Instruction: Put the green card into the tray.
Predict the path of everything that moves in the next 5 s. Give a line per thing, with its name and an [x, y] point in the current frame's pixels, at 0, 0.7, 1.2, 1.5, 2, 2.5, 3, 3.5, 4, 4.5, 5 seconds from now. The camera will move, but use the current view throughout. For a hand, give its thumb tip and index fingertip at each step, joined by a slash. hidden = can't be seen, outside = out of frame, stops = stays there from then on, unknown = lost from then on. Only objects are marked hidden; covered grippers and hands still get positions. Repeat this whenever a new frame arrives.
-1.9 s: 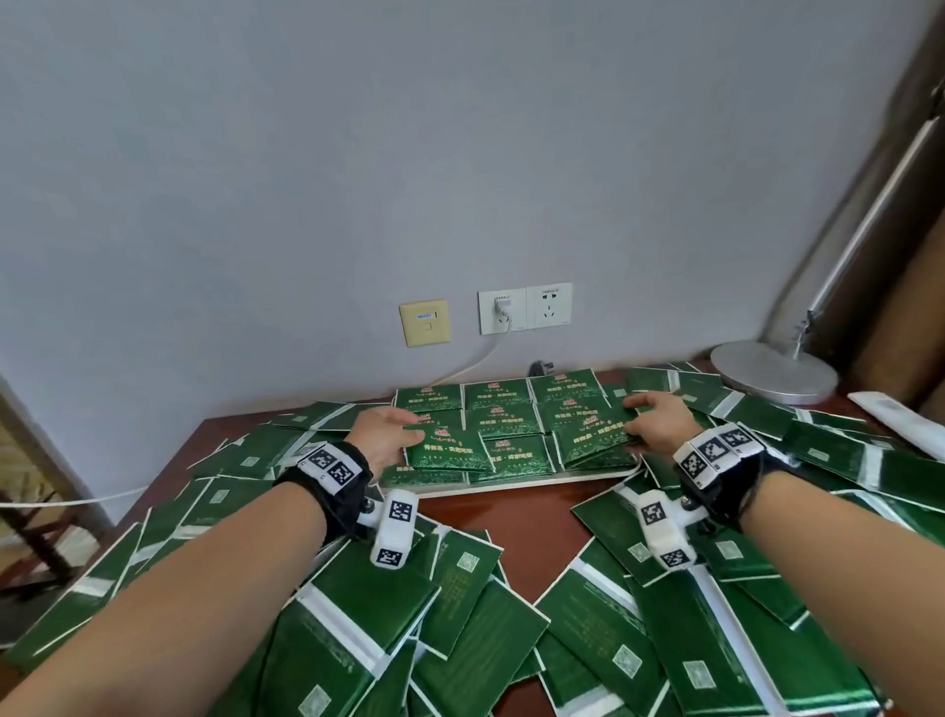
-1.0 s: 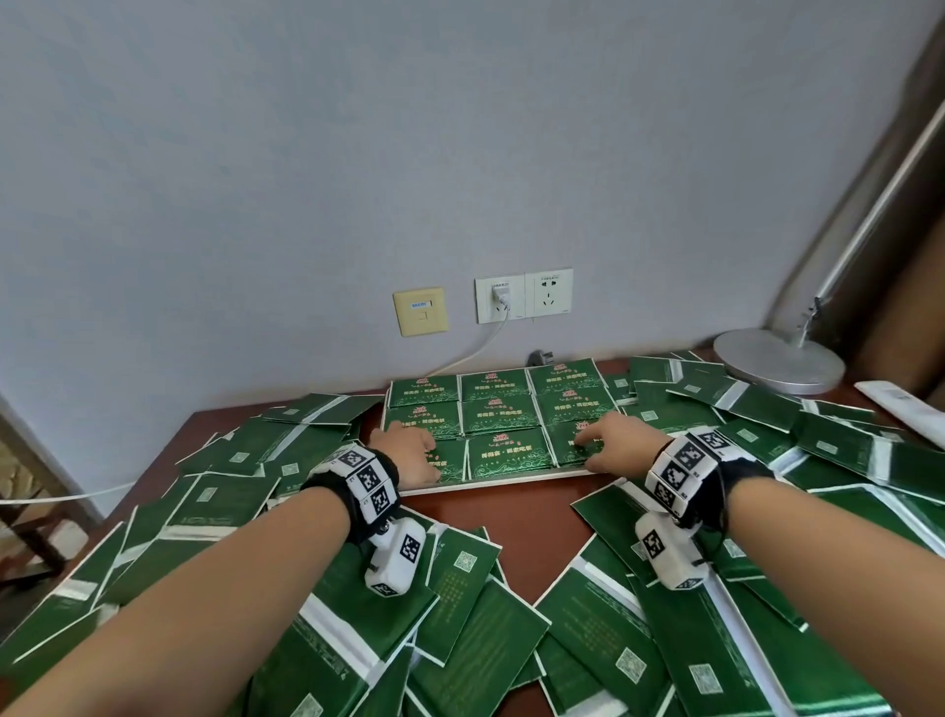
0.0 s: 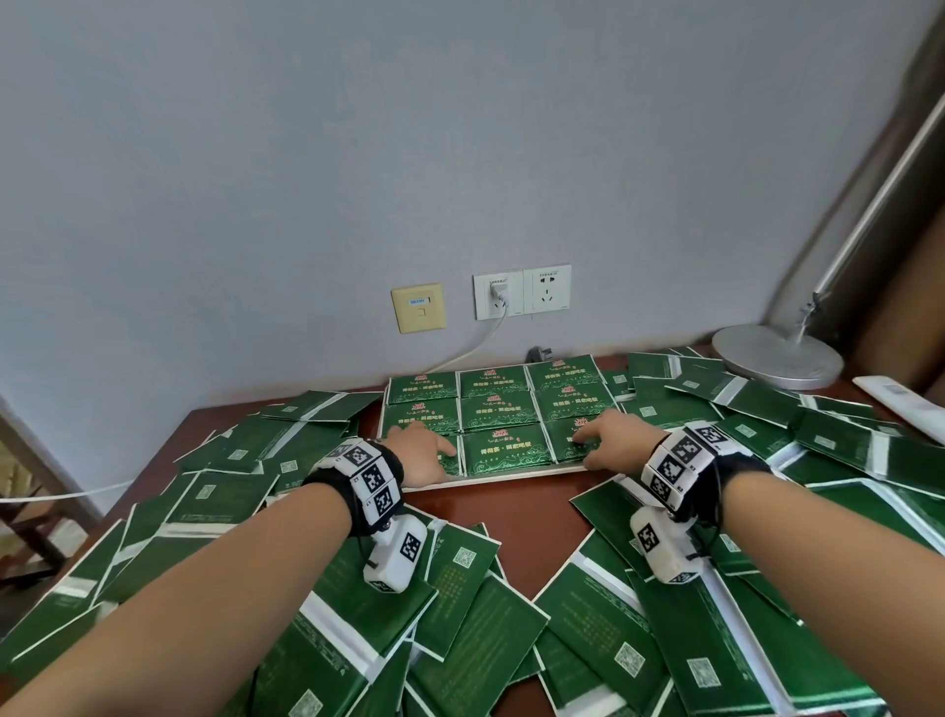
green card packet: [602, 618] [602, 618] [602, 618] [602, 618] [608, 617] [609, 614] [561, 542] [529, 472] [496, 520] [491, 565] [496, 553]
green card packet: [617, 517] [617, 517] [617, 517] [611, 514] [663, 479] [671, 475] [625, 492] [613, 461] [621, 472] [611, 550] [602, 538]
left hand: [445, 477]/[455, 451] [482, 474]/[488, 450] [578, 541]/[574, 517] [588, 554]/[577, 521] [620, 544]/[599, 502] [614, 532]/[608, 501] [516, 488]/[515, 475] [489, 448]/[481, 425] [451, 477]/[450, 450] [433, 502]/[471, 517] [482, 550]/[449, 505]
right hand: [587, 460]/[571, 432] [610, 457]/[594, 432] [618, 544]/[617, 492] [620, 565]/[616, 517] [706, 475]/[650, 426] [718, 454]/[665, 460] [629, 440]/[618, 431] [634, 418]/[631, 407] [648, 414]/[634, 408] [596, 515]/[596, 508] [622, 559]/[633, 511]

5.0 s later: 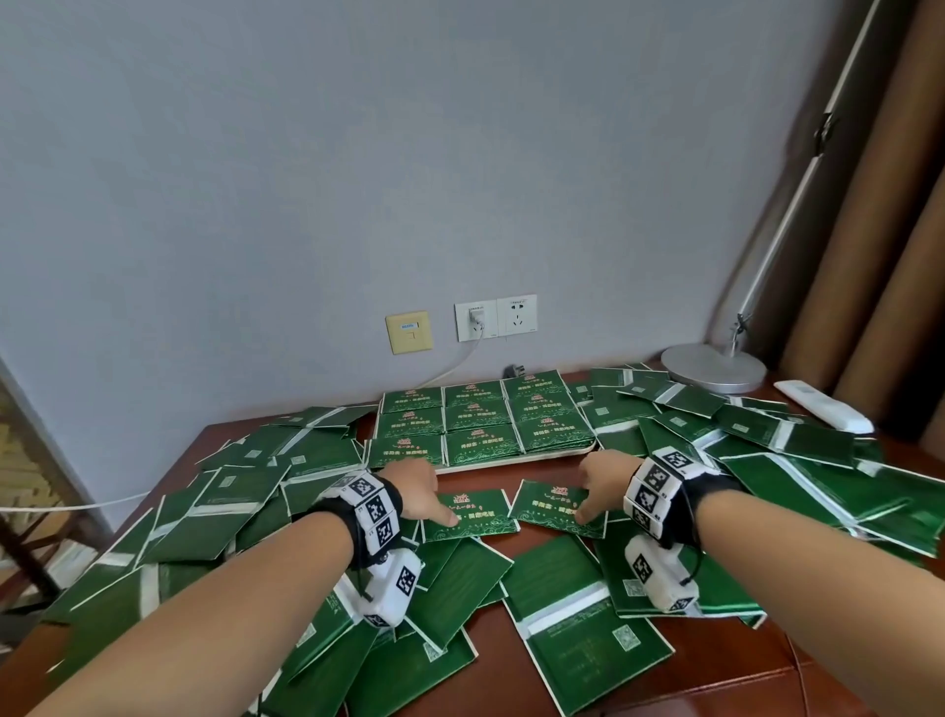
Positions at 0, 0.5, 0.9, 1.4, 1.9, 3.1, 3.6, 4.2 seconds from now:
green card packet: [471, 514] [469, 491] [437, 414] [408, 392] [414, 393] stops
green card packet: [560, 507] [554, 472] [531, 408] [491, 382] [478, 388] [471, 393] stops
left hand: [460, 514]/[434, 485] [451, 488]/[444, 450] [419, 407]/[412, 379] [382, 390]/[389, 379] [396, 389]/[397, 380] [415, 402]/[428, 398] [415, 376]/[430, 373] [489, 402]/[493, 387]
right hand: [573, 518]/[585, 485] [571, 471]/[568, 441] [551, 383]/[546, 368] [510, 375]/[509, 363] [495, 386]/[493, 373] [470, 395]/[470, 393] [464, 362]/[468, 354] [545, 408]/[542, 389]

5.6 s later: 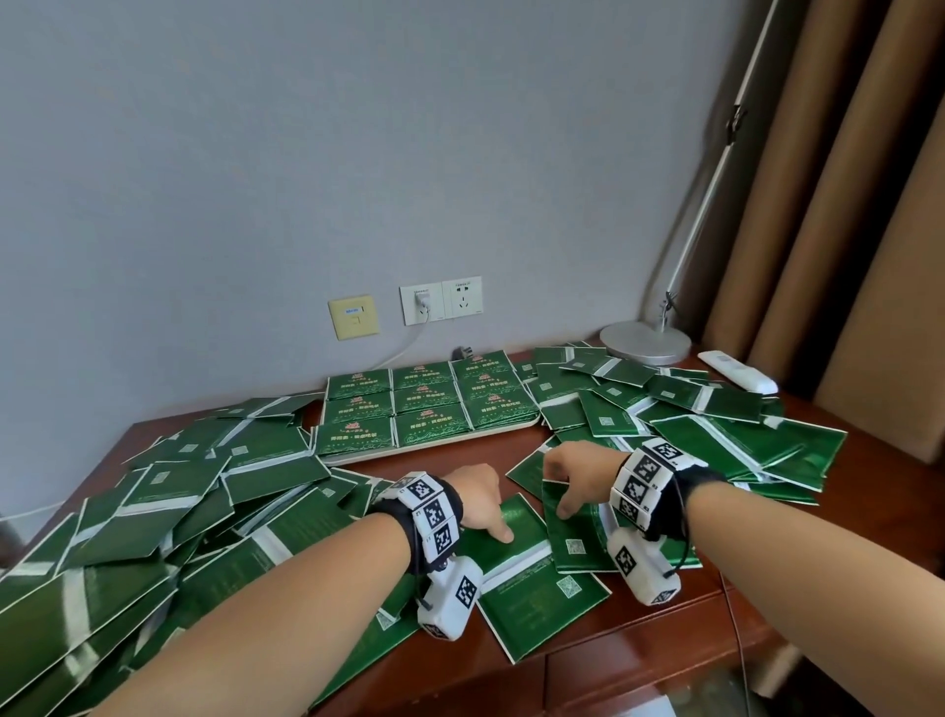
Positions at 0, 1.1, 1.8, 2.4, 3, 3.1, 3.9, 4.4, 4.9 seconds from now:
green card packet: [524, 577] [460, 476] [470, 504] [471, 483] [424, 397] [421, 392] [412, 360] [420, 366] [426, 368]
green card packet: [602, 525] [540, 458] [544, 478] [542, 469] [509, 375] [508, 372] [486, 357] [482, 364] [480, 364]
left hand: [514, 534]/[491, 503] [445, 442]/[458, 423] [480, 496]/[443, 492] [462, 490]/[456, 469] [417, 386]/[405, 370] [408, 381]/[396, 367] [398, 360]/[388, 341] [409, 365]/[403, 355] [418, 367]/[408, 354]
right hand: [558, 514]/[548, 475] [576, 424]/[570, 413] [551, 472]/[563, 452] [557, 472]/[563, 443] [523, 361]/[523, 341] [521, 356]/[518, 342] [508, 350]/[498, 335] [504, 356]/[494, 347] [496, 356]/[494, 346]

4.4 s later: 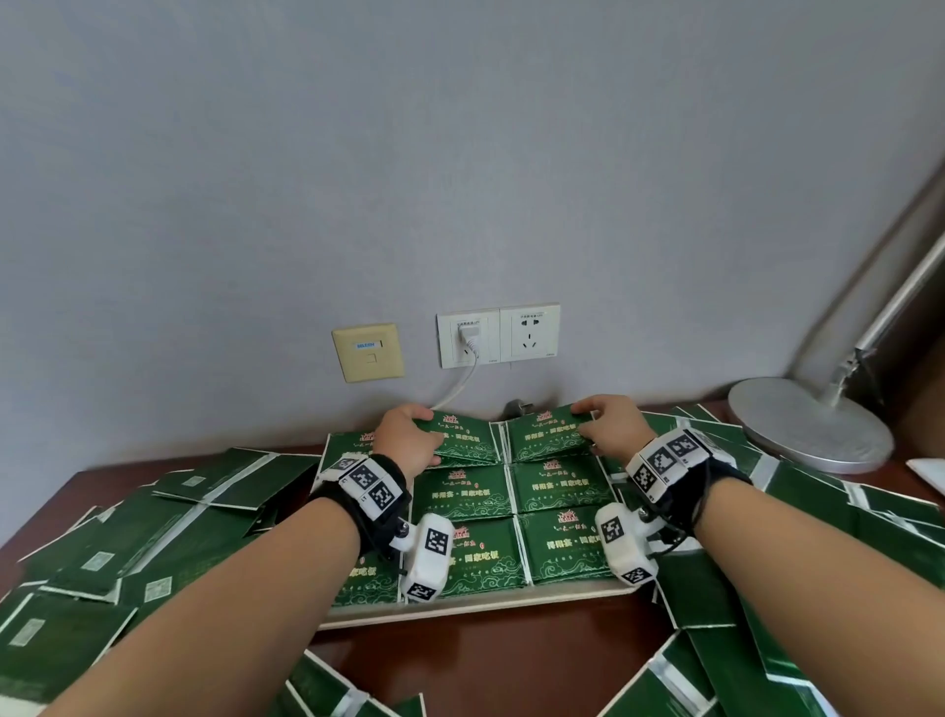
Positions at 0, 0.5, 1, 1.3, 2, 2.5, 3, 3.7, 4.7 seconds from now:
green card packet: hidden hidden hidden hidden hidden [823, 649] [823, 649] [814, 641] [711, 694]
left hand: [440, 437]/[433, 417] [453, 443]/[441, 414] [481, 466]/[481, 443] [485, 466]/[482, 441] [565, 486]/[559, 450] [775, 599]/[754, 548] [800, 635]/[761, 569] [789, 639]/[757, 570] [666, 612]/[662, 538]
right hand: [585, 432]/[569, 413] [573, 436]/[569, 413] [538, 454]/[539, 443] [539, 457]/[540, 442] [640, 484]/[635, 441] [918, 614]/[885, 540] outside/[926, 636] outside/[913, 635] outside/[876, 577]

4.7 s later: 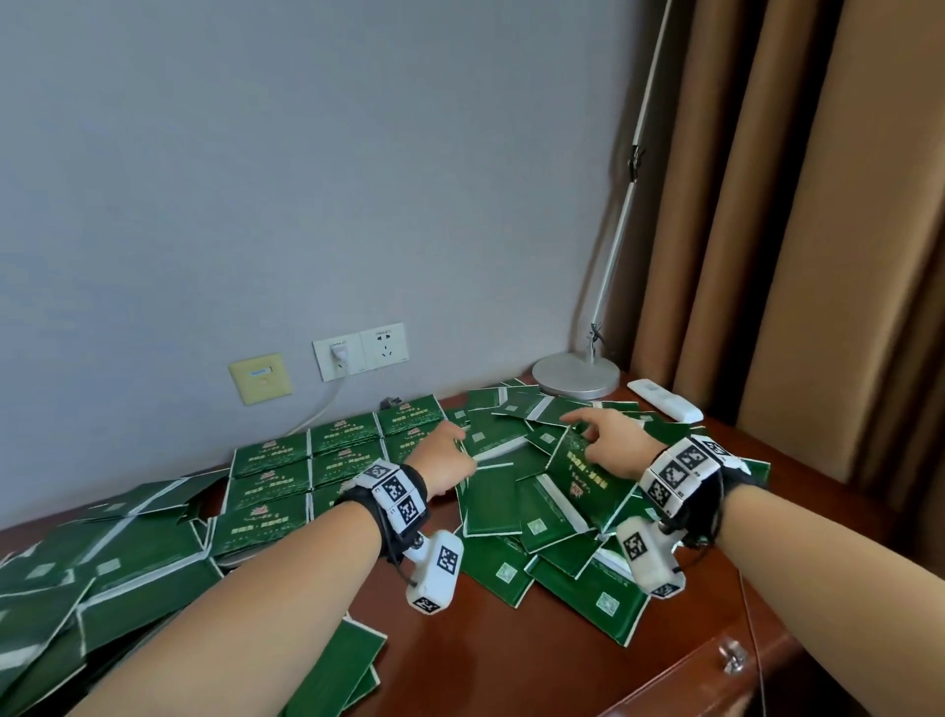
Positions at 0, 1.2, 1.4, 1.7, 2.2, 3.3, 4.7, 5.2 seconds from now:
green card packet: [486, 495] [490, 506] [490, 507] [491, 503] [470, 476] [258, 443] [277, 446] [274, 449]
green card packet: [588, 476] [611, 499] [614, 497] [611, 487] [564, 452] [400, 399] [397, 412] [410, 413]
left hand: [465, 468]/[465, 436] [511, 509]/[465, 471] [509, 512]/[462, 467] [504, 518]/[470, 464] [448, 478]/[441, 438] [237, 450]/[233, 431] [286, 461]/[295, 446] [313, 435]/[321, 414]
right hand: [595, 454]/[561, 421] [588, 507]/[578, 450] [594, 492]/[590, 448] [596, 472]/[594, 440] [580, 414]/[561, 403] [431, 393]/[422, 383] [398, 426]/[396, 411] [402, 398]/[403, 378]

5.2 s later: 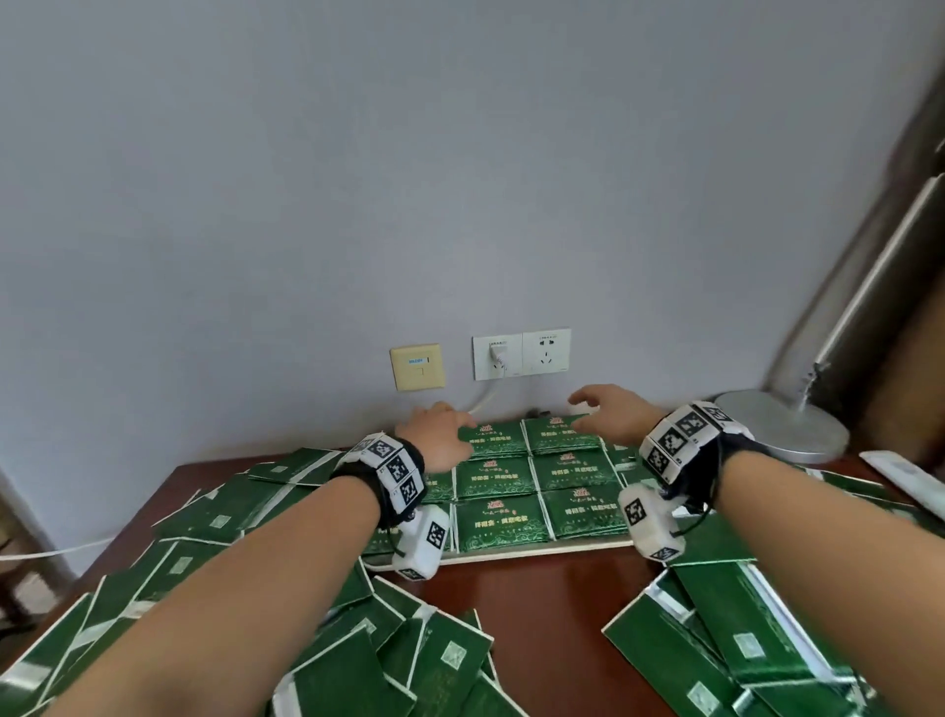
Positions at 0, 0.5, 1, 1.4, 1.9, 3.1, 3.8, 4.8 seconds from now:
green card packet: hidden hidden [758, 522] [758, 522] [759, 523] [739, 569] [751, 606] [739, 595]
green card packet: hidden hidden [871, 534] [871, 534] [868, 526] [880, 540] [938, 652] [911, 665]
left hand: [468, 447]/[476, 422] [625, 497]/[628, 464] [767, 563]/[769, 533] [767, 539]/[767, 519] [756, 520]/[763, 524] [680, 522]/[715, 507] [746, 617]/[762, 597] [746, 621]/[693, 546]
right hand: [572, 425]/[571, 399] [736, 478]/[732, 445] outside/[927, 543] [908, 572]/[872, 544] [881, 579]/[843, 544] [905, 543]/[899, 539] outside/[936, 627] [914, 666]/[922, 598]

